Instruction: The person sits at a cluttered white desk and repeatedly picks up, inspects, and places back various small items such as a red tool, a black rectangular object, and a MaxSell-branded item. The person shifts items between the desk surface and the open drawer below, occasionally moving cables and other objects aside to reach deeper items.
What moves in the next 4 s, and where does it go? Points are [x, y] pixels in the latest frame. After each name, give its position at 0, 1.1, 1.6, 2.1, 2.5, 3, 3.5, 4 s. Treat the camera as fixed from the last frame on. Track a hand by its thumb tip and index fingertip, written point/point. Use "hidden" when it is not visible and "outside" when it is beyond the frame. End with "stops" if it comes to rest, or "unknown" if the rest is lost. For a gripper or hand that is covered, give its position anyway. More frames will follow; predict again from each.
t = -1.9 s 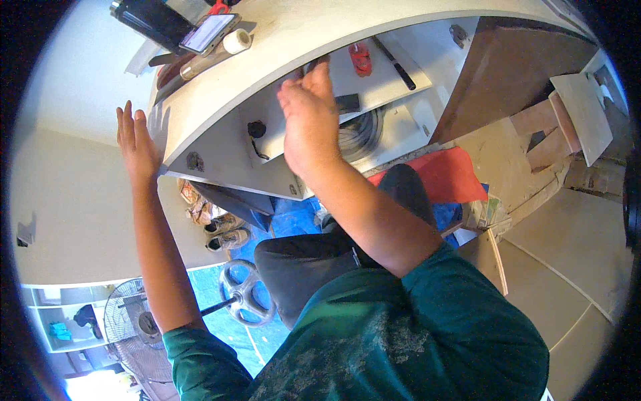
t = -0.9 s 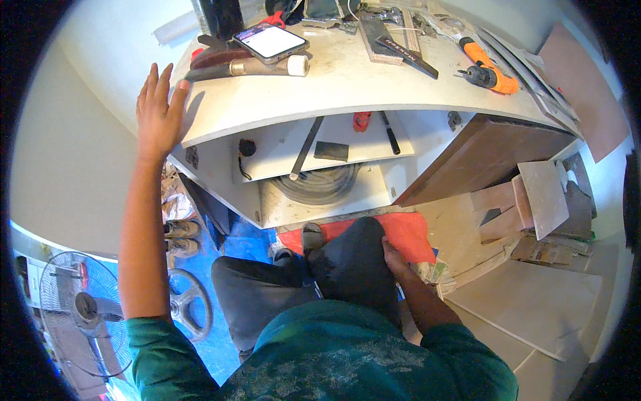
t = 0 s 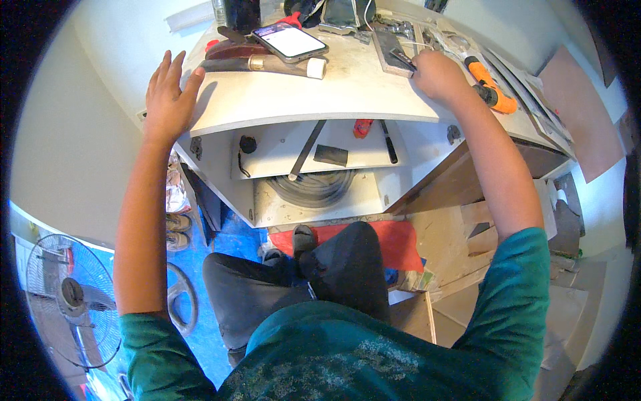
flat dark metal MaxSell blade: [406, 60] [435, 160] [405, 178] [428, 152] [426, 144] [420, 141] [377, 138] [422, 141]
right hand: [422, 74]/[421, 70] [436, 155]/[430, 148] [406, 165]/[397, 169] [438, 143]/[431, 132] [438, 136]/[436, 125] [432, 133]/[432, 123] [383, 132]/[386, 122] [433, 131]/[435, 125]

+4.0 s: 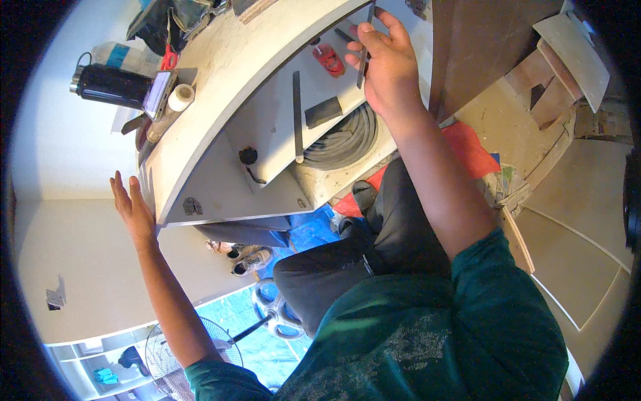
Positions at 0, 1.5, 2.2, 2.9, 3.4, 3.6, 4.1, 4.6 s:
flat dark metal MaxSell blade: [366, 46] [337, 65] [377, 39] [370, 54] [329, 82] [288, 122] [383, 37] [327, 79]
right hand: [366, 26]/[371, 14] [333, 55]/[335, 38] [380, 21]/[373, 8] [370, 36]/[365, 22] [323, 66]/[316, 52] [278, 113]/[282, 92] [389, 16]/[383, 7] [323, 64]/[323, 47]

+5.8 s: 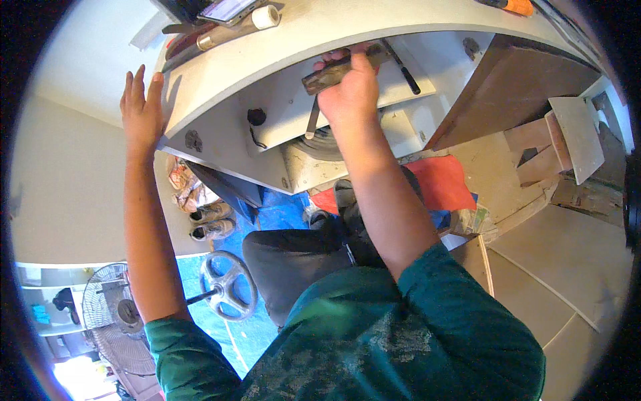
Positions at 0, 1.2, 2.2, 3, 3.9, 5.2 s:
flat dark metal MaxSell blade: [344, 69] [395, 184] [377, 210] [362, 220] [387, 155] [487, 44]
right hand: [360, 41]/[354, 44] [389, 165]/[376, 164] [361, 204]/[363, 204] [356, 216]/[352, 217] [391, 142]/[382, 138] [477, 41]/[474, 43]

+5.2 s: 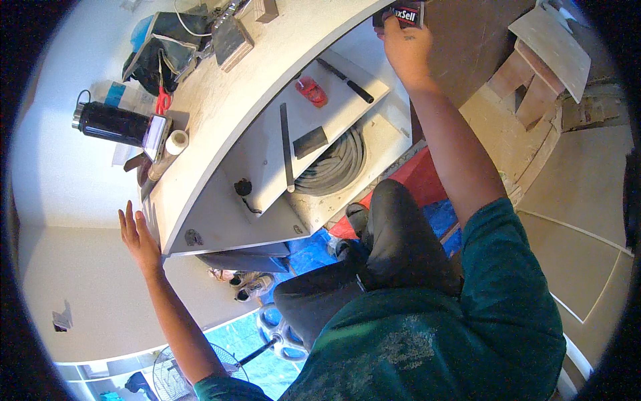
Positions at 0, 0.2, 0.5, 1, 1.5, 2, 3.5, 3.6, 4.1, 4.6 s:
flat dark metal MaxSell blade: [399, 17] [397, 19] [369, 35] [300, 97] [337, 92] [379, 37] [327, 78] [347, 54] [388, 24] [312, 79]
right hand: [387, 22]/[386, 24] [384, 22]/[386, 25] [360, 41]/[365, 43] [290, 105]/[296, 101] [328, 95]/[334, 98] [374, 32]/[379, 26] [324, 80]/[327, 76] [344, 55]/[348, 55] [387, 21]/[387, 25] [309, 87]/[316, 87]

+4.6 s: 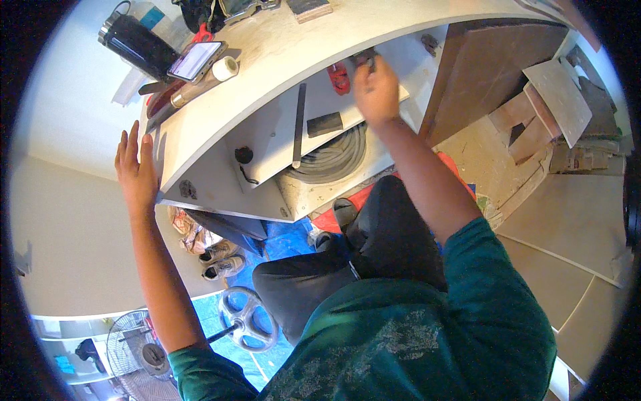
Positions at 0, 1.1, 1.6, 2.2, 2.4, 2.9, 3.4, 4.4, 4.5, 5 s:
flat dark metal MaxSell blade: [365, 59] [395, 49] [329, 88] [350, 67] [296, 97] [336, 152] [359, 203] [398, 198] stops
right hand: [360, 65]/[364, 68] [394, 51]/[398, 55] [321, 94]/[326, 99] [350, 72]/[355, 75] [288, 109]/[294, 110] [337, 141]/[330, 141] [358, 198]/[352, 197] [397, 192]/[395, 194] stops

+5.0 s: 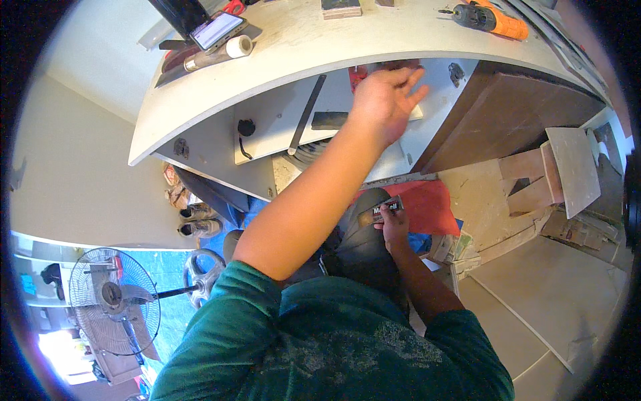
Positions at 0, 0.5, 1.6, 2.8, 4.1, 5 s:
flat dark metal MaxSell blade: [382, 211] [380, 211] [381, 210] [383, 210] [389, 206] [385, 194]
left hand: [406, 70]/[411, 63] [366, 74]/[373, 70] [360, 80]/[357, 74] [355, 79]/[352, 65] [219, 112]/[203, 107] [254, 237]/[235, 222]

